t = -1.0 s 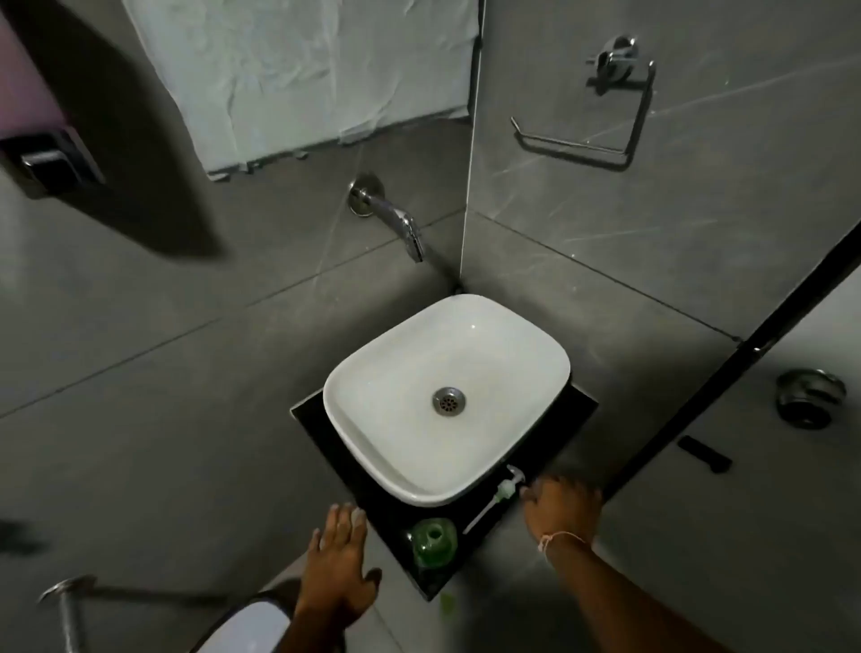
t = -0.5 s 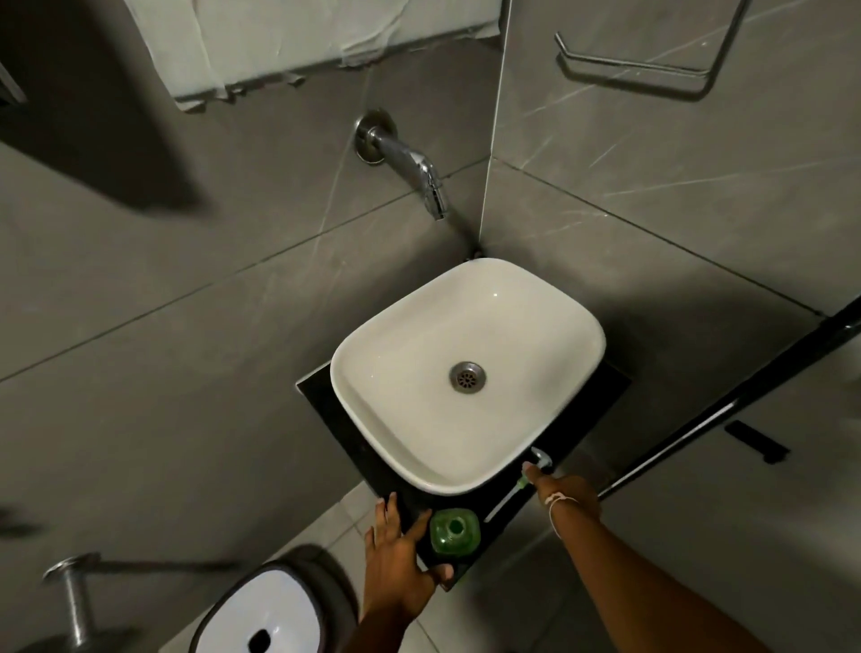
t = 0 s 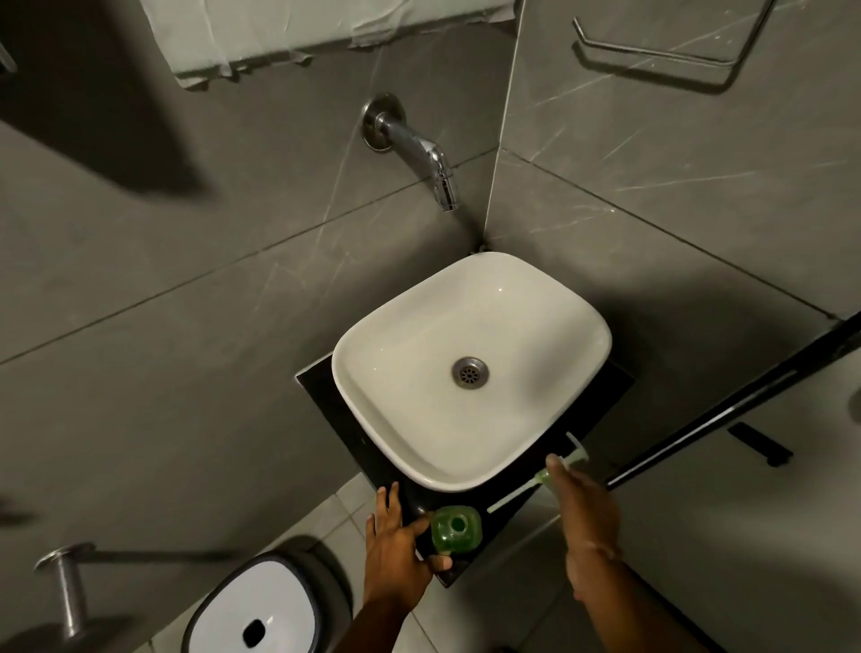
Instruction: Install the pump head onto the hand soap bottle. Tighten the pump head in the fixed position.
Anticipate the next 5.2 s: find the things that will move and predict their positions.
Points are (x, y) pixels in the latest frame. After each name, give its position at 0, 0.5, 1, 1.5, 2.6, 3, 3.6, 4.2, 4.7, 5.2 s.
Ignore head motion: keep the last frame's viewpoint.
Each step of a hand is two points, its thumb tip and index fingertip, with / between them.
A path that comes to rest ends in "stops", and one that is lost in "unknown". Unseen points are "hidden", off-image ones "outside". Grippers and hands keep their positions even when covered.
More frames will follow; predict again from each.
white soap pump head with tube: (545, 475) (485, 505) (457, 523) (459, 518) (456, 526) (457, 517) (466, 522) (462, 526) stops
left hand: (451, 562)/(440, 516) (450, 561)/(439, 512) (448, 558)/(435, 518) (447, 558)/(436, 517) (447, 557)/(434, 518) (446, 559)/(434, 523) (444, 557)/(432, 529) (440, 557)/(432, 539) (446, 556)/(433, 516) (450, 557)/(433, 512)
right hand: (550, 456)/(540, 475) (466, 523)/(482, 495) (441, 545)/(457, 504) (438, 539)/(459, 507) (438, 544)/(455, 508) (439, 537)/(457, 515) (430, 538)/(457, 513) (427, 535)/(468, 531) (446, 555)/(463, 504) (453, 550)/(456, 500)

